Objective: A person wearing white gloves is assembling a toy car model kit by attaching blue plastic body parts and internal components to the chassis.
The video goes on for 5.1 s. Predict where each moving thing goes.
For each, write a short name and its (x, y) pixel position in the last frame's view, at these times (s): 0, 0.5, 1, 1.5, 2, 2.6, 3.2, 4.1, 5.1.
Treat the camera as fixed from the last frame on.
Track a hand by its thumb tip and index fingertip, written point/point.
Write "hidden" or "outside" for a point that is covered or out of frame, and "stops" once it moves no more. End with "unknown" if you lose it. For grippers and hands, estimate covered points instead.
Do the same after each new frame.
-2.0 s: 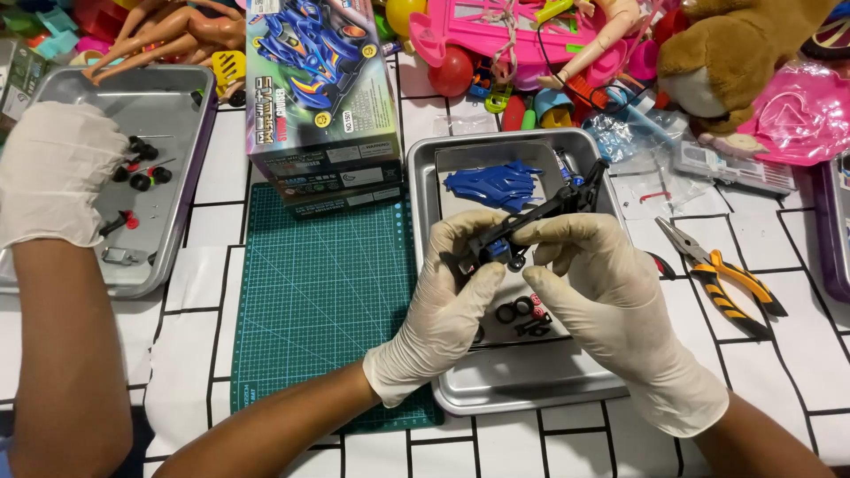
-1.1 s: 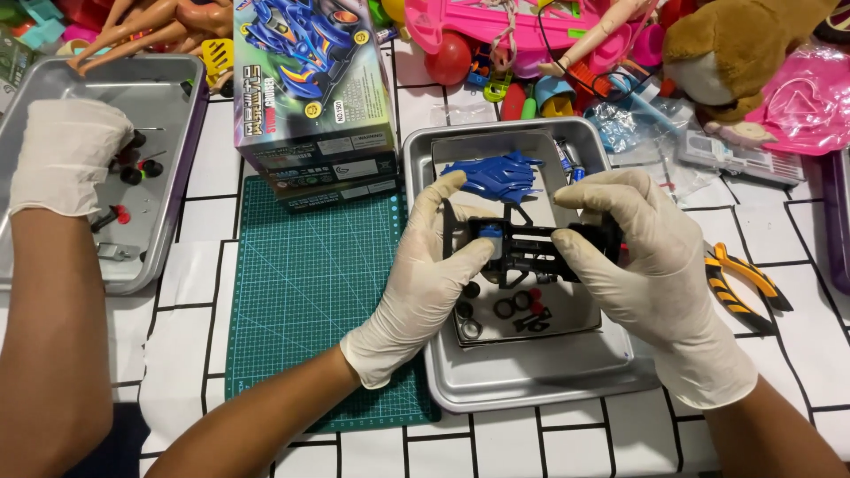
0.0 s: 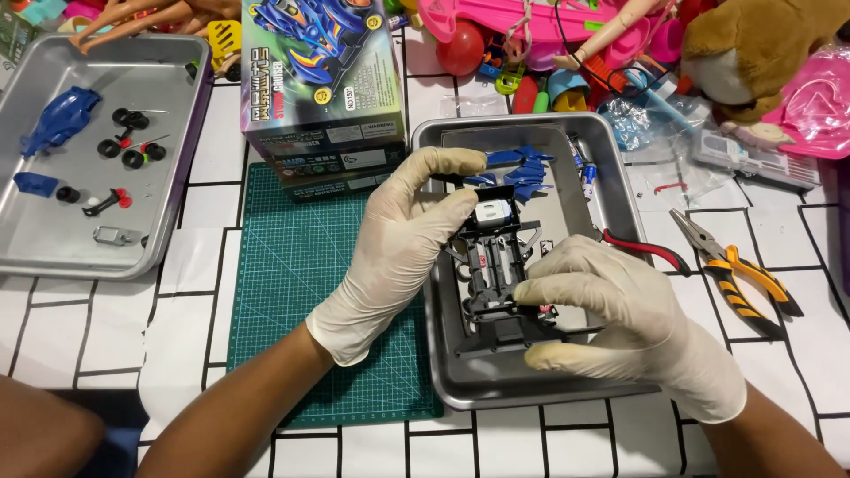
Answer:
black toy car chassis: (497, 268) (499, 245) (497, 250) (500, 248) (484, 236) (498, 231) (485, 211) (469, 206) (493, 238)
small silver motor with blue end cap: (493, 212) (504, 211) (501, 222) (504, 219) (492, 181) (478, 190) hidden hidden hidden
left hand: (475, 195)/(481, 167) (492, 241)/(511, 176) (491, 242)/(506, 187) (487, 235)/(507, 181) (459, 187)/(420, 97) (471, 185)/(480, 156) (448, 197)/(471, 161) (469, 226)/(462, 177) (454, 205)/(458, 165)
right hand: (524, 358)/(524, 290) (477, 336)/(496, 287) (466, 326)/(489, 290) (469, 332)/(492, 286) (496, 307)/(505, 255) (530, 230)/(531, 200) (487, 212)/(484, 171) (501, 223)/(496, 233) (506, 217)/(490, 185)

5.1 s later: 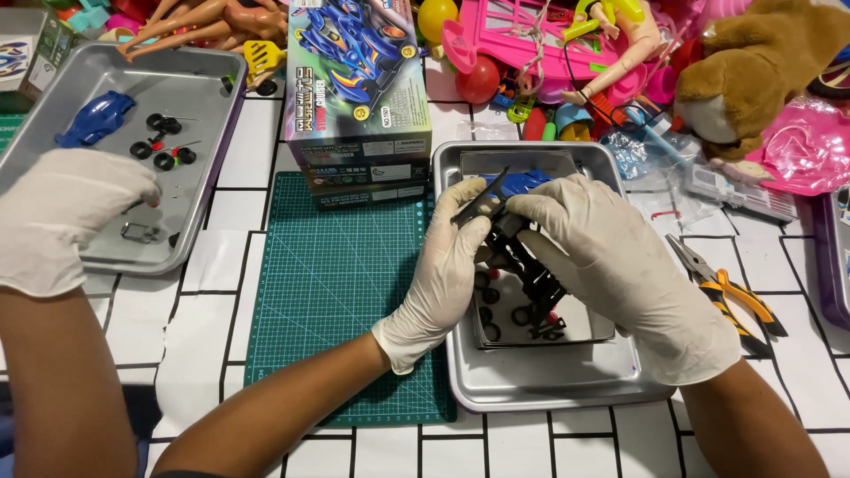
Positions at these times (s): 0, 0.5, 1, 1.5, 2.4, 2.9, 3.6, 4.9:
black toy car chassis: (515, 250) (513, 222) (512, 224) (503, 219) (500, 211) (497, 217) (500, 226) (499, 218)
left hand: (482, 217)/(484, 182) (479, 220)/(484, 181) (512, 260)/(498, 197) (502, 241)/(497, 177) (487, 236)/(492, 189) (491, 236)/(493, 187) (496, 242)/(506, 191) (485, 241)/(491, 199)
right hand: (527, 231)/(515, 201) (511, 239)/(520, 210) (521, 245)/(526, 207) (530, 242)/(512, 203) (533, 238)/(499, 195) (518, 241)/(506, 218) (526, 227)/(513, 218) (530, 231)/(512, 217)

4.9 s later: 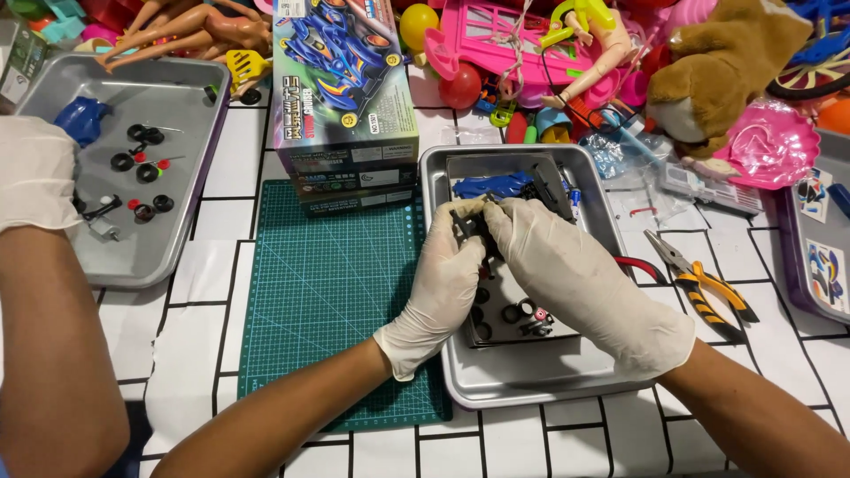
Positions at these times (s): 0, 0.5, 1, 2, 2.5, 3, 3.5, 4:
black toy car chassis: (489, 219) (503, 225) (512, 220) (526, 244) (519, 229) (519, 231) (513, 231) (512, 234)
left hand: (476, 242)/(480, 201) (480, 243)/(485, 205) (461, 219)/(476, 194) (463, 205)/(475, 189) (500, 233)/(501, 230) stops
right hand: (519, 230)/(501, 217) (532, 233)/(506, 211) (583, 214)/(581, 175) (510, 225)/(513, 209) (508, 211)/(511, 191) (507, 206)/(507, 188) (535, 209)/(511, 201) (530, 220)/(505, 198)

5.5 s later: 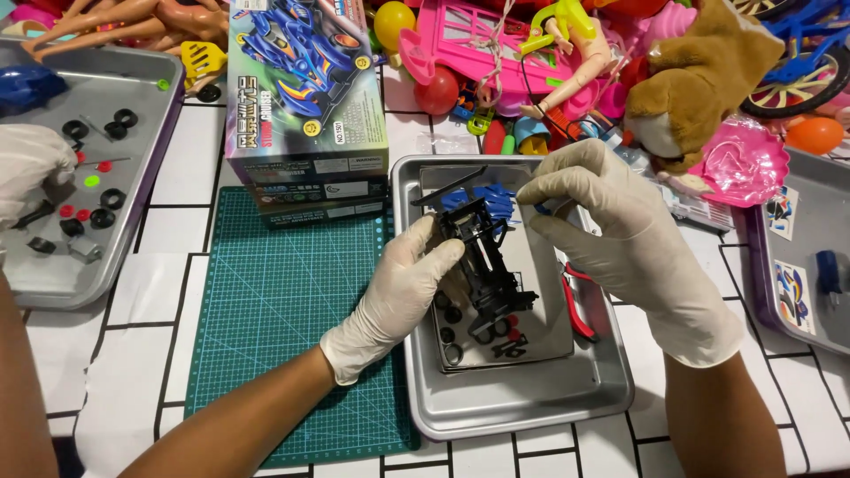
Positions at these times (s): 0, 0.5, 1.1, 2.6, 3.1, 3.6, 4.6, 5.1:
small silver motor with blue end cap: (558, 206) (543, 212) (540, 212) (514, 216) (478, 231) (476, 233) (472, 223) (471, 227)
left hand: (459, 241)/(471, 228) (459, 242)/(472, 235) (461, 242)/(474, 232) (460, 239)/(473, 222) (471, 248)/(485, 231) (468, 247)/(482, 236) (460, 233)/(474, 209) (459, 232)/(475, 235)
right hand: (526, 218)/(520, 200) (522, 232)/(529, 207) (522, 232)/(510, 193) (517, 225)/(516, 201) (485, 242)/(486, 230) (484, 245)/(481, 229) (494, 219)/(500, 222) (492, 221)/(495, 221)

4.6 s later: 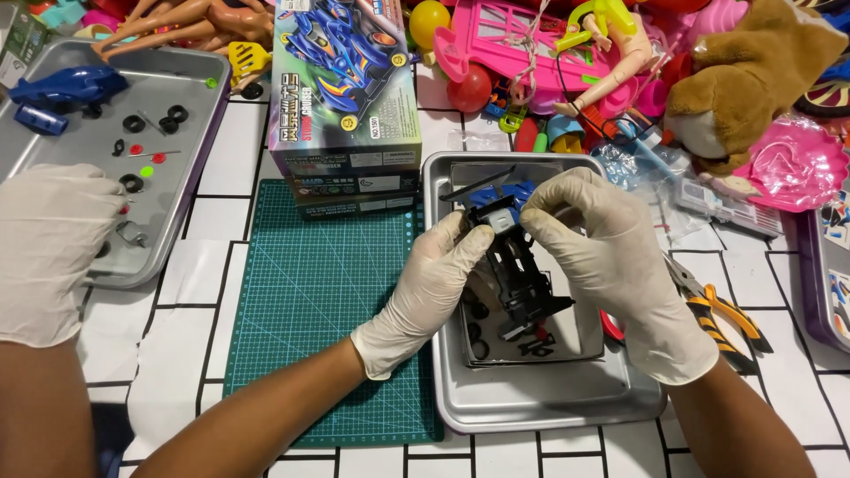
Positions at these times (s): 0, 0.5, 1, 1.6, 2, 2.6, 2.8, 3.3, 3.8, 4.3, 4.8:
small silver motor with blue end cap: (502, 219) (500, 223) (499, 226) (498, 225) (496, 228) (499, 231) (499, 231) (500, 231) stops
left hand: (489, 228)/(504, 205) (488, 227)/(504, 231) (489, 232)/(498, 246) (487, 229)/(497, 238) (484, 226)/(496, 240) (486, 231)/(492, 247) (489, 230)/(496, 248) (490, 230)/(500, 241) (488, 233)/(502, 234) (491, 235)/(499, 248) (499, 237)/(507, 227)
right hand: (524, 215)/(530, 218) (522, 218)/(525, 217) (517, 219)/(525, 228) (516, 220)/(521, 222) (499, 238)/(488, 214) (507, 231)/(490, 217) (501, 211)/(496, 210) (503, 237)/(493, 216) (514, 220)/(521, 218) (512, 225)/(528, 216) (511, 227)/(519, 209)

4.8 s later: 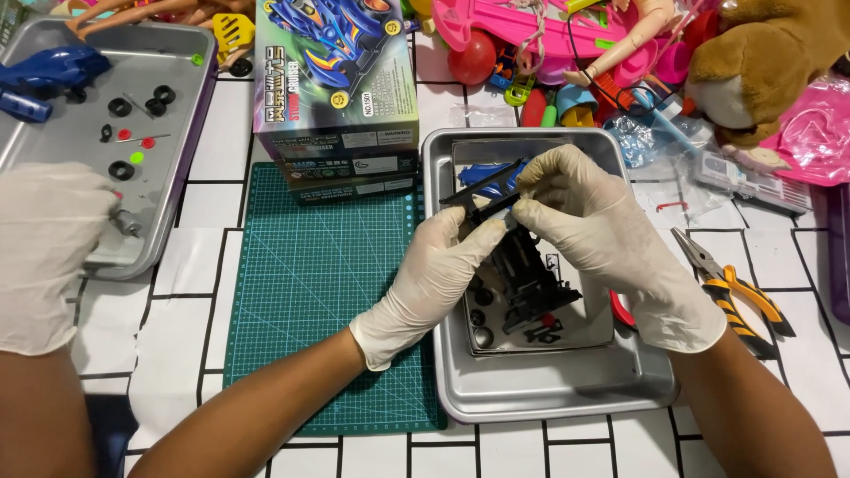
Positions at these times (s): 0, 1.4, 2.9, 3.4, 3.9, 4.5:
black toy car chassis: (518, 259) (432, 254) (403, 266) (410, 271) (414, 277) (414, 282)
small silver motor with blue end cap: (506, 220) (430, 214) (402, 228) (413, 232) (424, 241) (425, 248)
left hand: (503, 220)/(512, 209) (445, 226)/(430, 192) (406, 234)/(396, 193) (411, 244)/(405, 203) (427, 257)/(416, 217) (428, 254)/(420, 217)
right hand: (516, 209)/(524, 189) (520, 253)/(510, 230) (524, 232)/(515, 222) (521, 233)/(509, 231) (521, 239)/(515, 229) (517, 242)/(518, 231)

